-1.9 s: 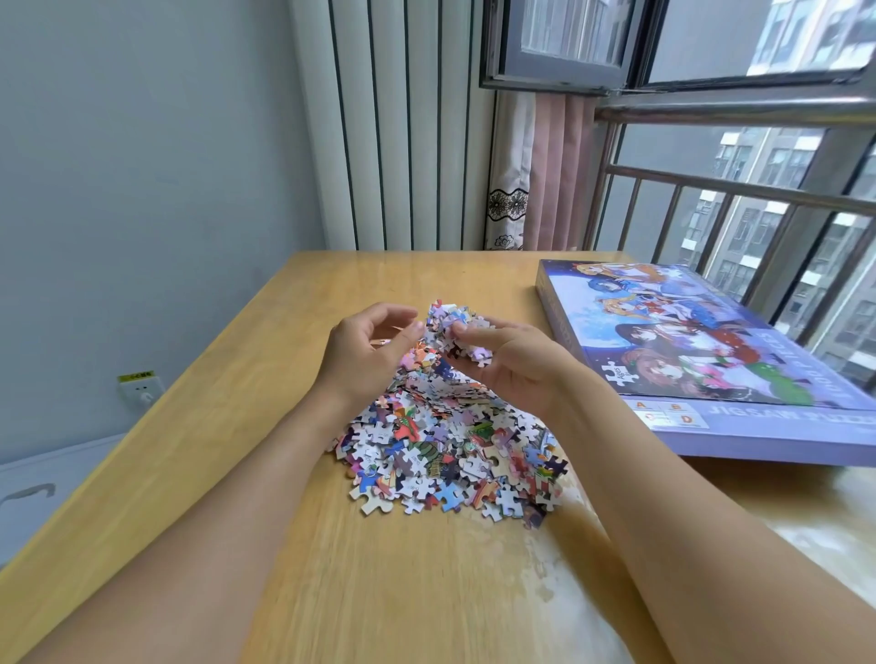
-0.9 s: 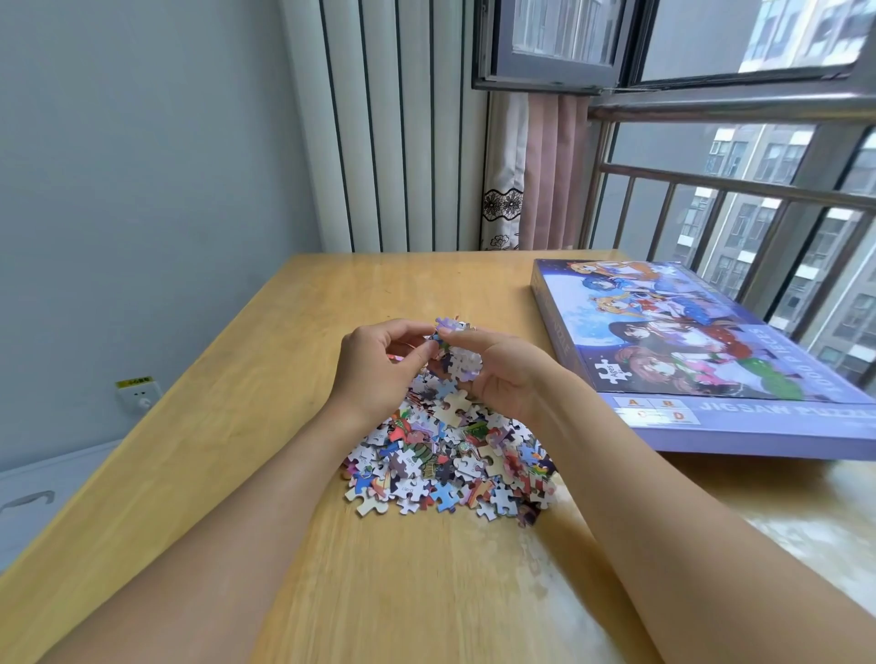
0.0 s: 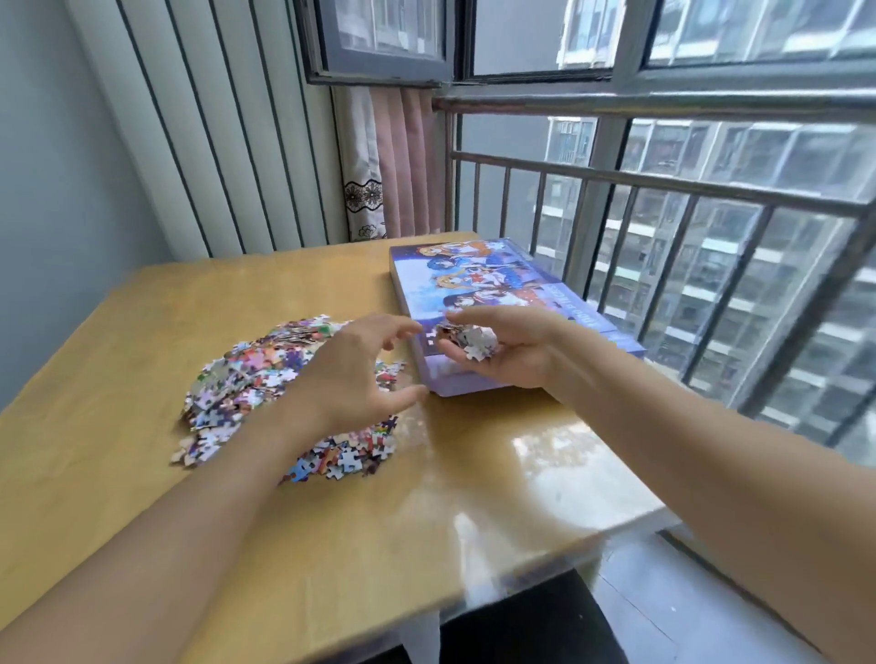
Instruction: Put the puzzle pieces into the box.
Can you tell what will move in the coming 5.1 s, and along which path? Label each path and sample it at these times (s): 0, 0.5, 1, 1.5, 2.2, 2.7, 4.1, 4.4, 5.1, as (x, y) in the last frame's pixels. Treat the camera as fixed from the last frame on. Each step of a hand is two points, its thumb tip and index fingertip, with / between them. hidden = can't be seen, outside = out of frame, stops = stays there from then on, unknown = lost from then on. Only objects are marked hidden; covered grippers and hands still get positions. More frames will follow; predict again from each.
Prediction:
purple jigsaw puzzle box: (486, 297) (471, 283) (484, 294) (483, 292) (491, 296) stops
handful of puzzle pieces: (468, 341) (529, 314) (513, 374) (519, 351) stops
single white puzzle piece: hidden (527, 353) outside outside stops
left hand: (425, 390)/(422, 333) (464, 336)/(443, 360) (461, 314)/(450, 321) (465, 317)/(453, 317) (510, 375)/(488, 354) (733, 467)/(712, 462) outside stops
right hand: (443, 325)/(444, 329) (493, 300)/(486, 300) (487, 363)/(488, 361) (560, 318)/(533, 299) (573, 394)/(563, 380) (694, 464)/(683, 460) outside outside outside

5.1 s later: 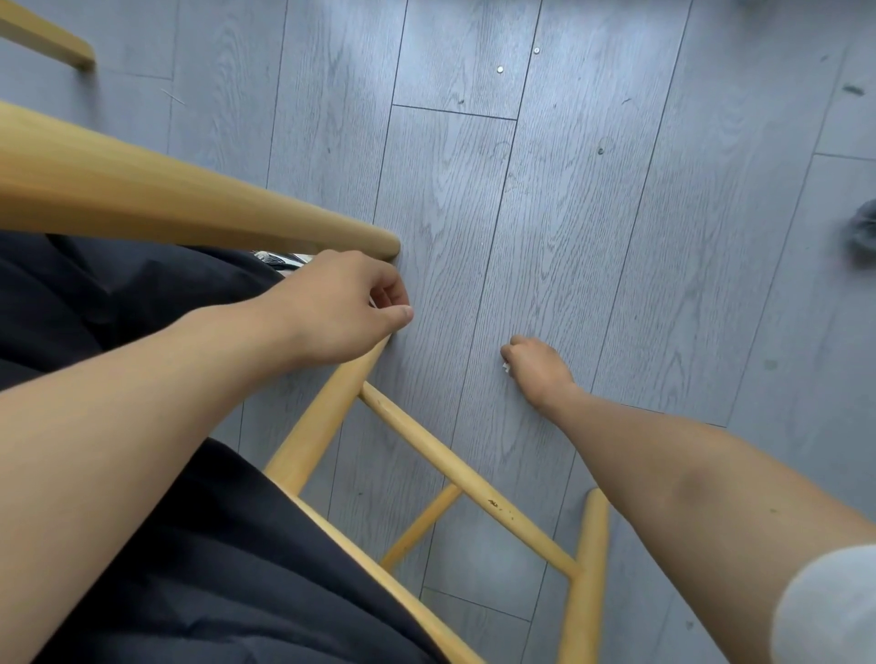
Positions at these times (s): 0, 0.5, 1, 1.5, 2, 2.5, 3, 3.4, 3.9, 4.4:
right hand: (527, 361)/(515, 365) (526, 360)/(515, 361) (498, 369)/(494, 356) unknown

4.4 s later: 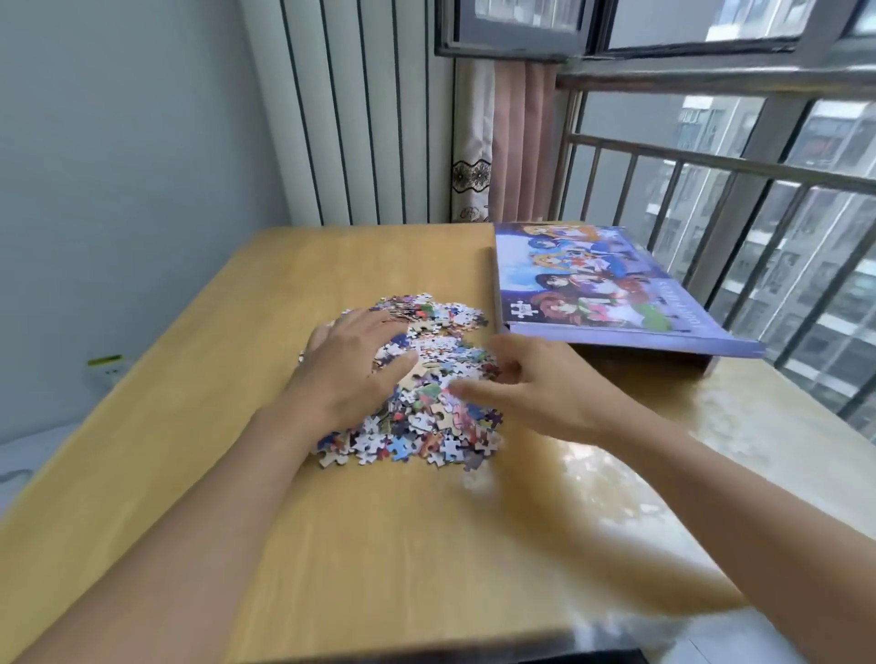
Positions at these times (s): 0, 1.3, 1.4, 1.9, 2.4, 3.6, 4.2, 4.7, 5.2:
purple jigsaw puzzle box: (591, 285) (591, 285) (591, 285) (591, 285) (591, 285) (614, 248) (622, 251) (621, 247) (621, 233)
pile of puzzle pieces: (413, 381) (395, 389) (396, 396) (376, 356) stops
handful of puzzle pieces: hidden (404, 366) (402, 368) (425, 366) (532, 416) (615, 315) (594, 300) (572, 290) (561, 280)
left hand: (414, 348)/(408, 319) (359, 319)/(367, 312) (348, 310)/(364, 304) (350, 306)/(358, 301) (468, 358)/(473, 303) (547, 233)/(545, 242) (549, 232)/(548, 240) (548, 223)/(541, 236) (533, 202)/(530, 210)
right hand: (451, 382)/(494, 388) (367, 385)/(413, 346) (371, 397)/(409, 347) (426, 370)/(438, 339) (532, 426)/(526, 396) (607, 328)/(609, 318) (589, 294)/(595, 289) (597, 285)/(599, 255) (579, 311)/(570, 271)

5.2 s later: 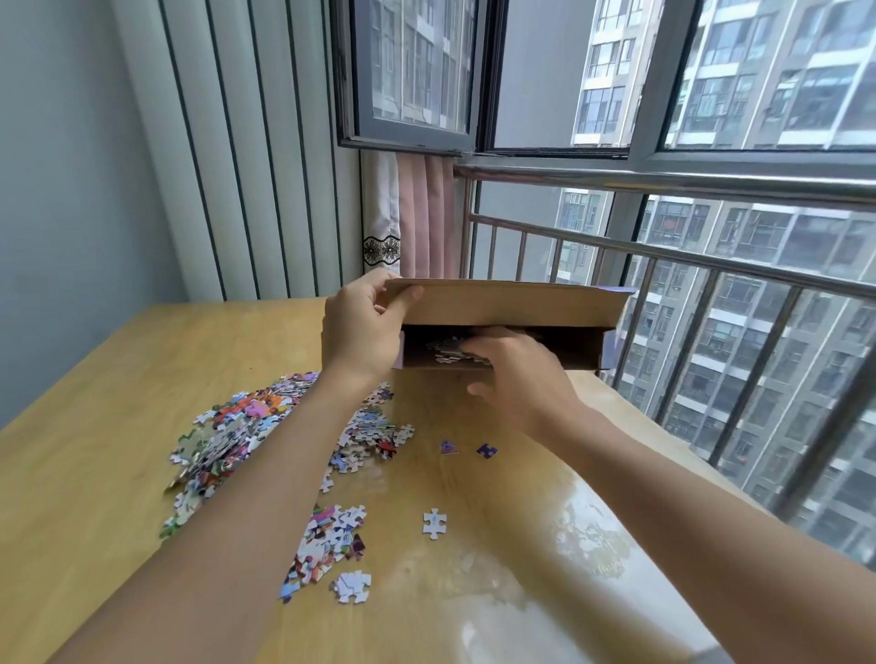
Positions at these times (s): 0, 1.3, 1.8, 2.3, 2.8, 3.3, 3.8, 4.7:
purple jigsaw puzzle box: (500, 308) (486, 349) (486, 362) stops
pile of puzzle pieces: (257, 449) (257, 449) (257, 449) (284, 479) (263, 497) (256, 488) (239, 490) (262, 459)
handful of puzzle pieces: hidden hidden hidden hidden hidden hidden (267, 442) (283, 426)
left hand: (416, 282)/(414, 290) (451, 387)/(425, 391) (406, 399)/(401, 387) (282, 406)/(266, 374) (279, 419)/(240, 383) (248, 549)/(258, 400) (266, 454)/(252, 396) (266, 447)/(261, 419)
right hand: (473, 381)/(462, 343) (482, 434)/(490, 437) (442, 470)/(439, 460) (319, 518)/(364, 435) (293, 591)/(270, 415) (281, 518)/(296, 402) (265, 493)/(269, 409) (299, 431)/(309, 431)

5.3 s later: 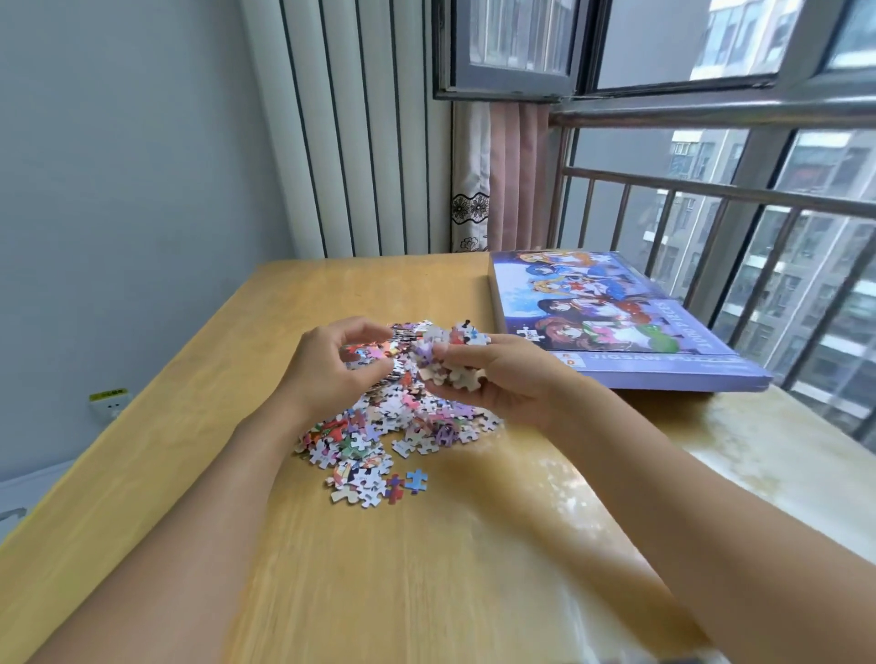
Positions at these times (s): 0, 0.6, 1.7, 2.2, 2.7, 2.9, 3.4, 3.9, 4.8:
purple jigsaw puzzle box: (595, 312) (606, 306) (620, 269) (627, 278) (619, 282) (615, 284) (601, 308) stops
handful of puzzle pieces: (454, 356) (610, 421) (584, 307) (595, 315) hidden hidden hidden hidden hidden
left hand: (392, 360)/(396, 337) (546, 358)/(553, 352) (539, 248)/(534, 264) (545, 258)/(549, 261) (548, 267)/(548, 263) (546, 271)/(548, 268) (531, 351)/(544, 334) (339, 342)/(313, 353) (363, 367)/(347, 344)
right hand: (432, 358)/(431, 367) (585, 422)/(583, 422) (612, 326)/(606, 319) (616, 355)/(595, 317) (596, 369)/(575, 312) (595, 354)/(575, 314) (552, 384)/(537, 392) (374, 395)/(430, 386) (373, 405)/(378, 334)

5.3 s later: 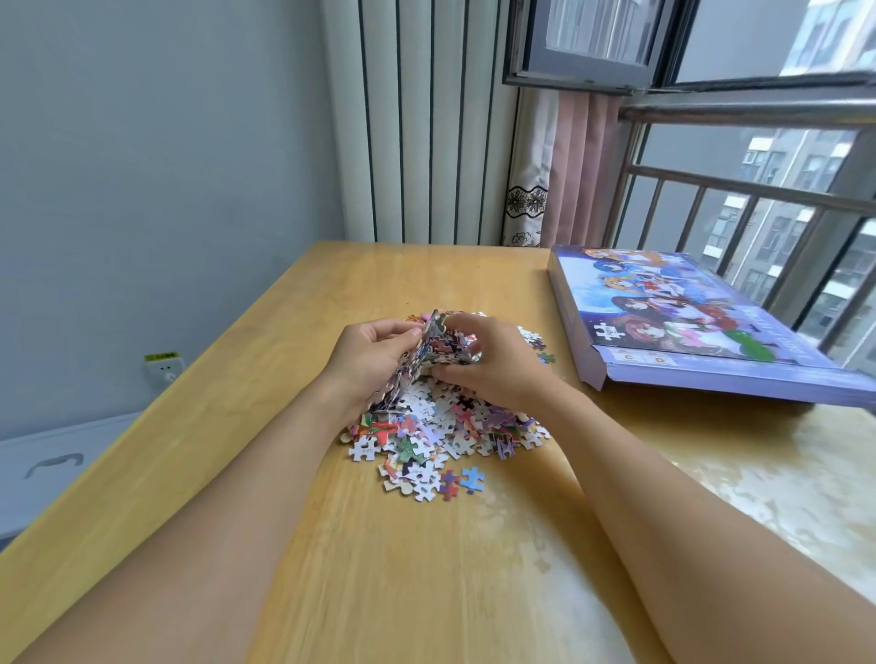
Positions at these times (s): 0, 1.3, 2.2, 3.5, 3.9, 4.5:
purple jigsaw puzzle box: (682, 318) (682, 318) (682, 318) (697, 298) (735, 268) (720, 271)
pile of puzzle pieces: (431, 404) (449, 401) (474, 378) stops
handful of puzzle pieces: (438, 348) (474, 386) (508, 379) (719, 405) (716, 313) (691, 312)
left hand: (420, 331)/(426, 331) (436, 378)/(453, 358) (451, 365)/(461, 352) (630, 315)/(630, 322) (667, 245)/(658, 259) (658, 242)/(656, 242)
right hand: (437, 368)/(441, 318) (457, 429)/(468, 354) (509, 369)/(496, 357) (729, 379)/(697, 385) (772, 275)/(724, 278) (734, 287)/(716, 290)

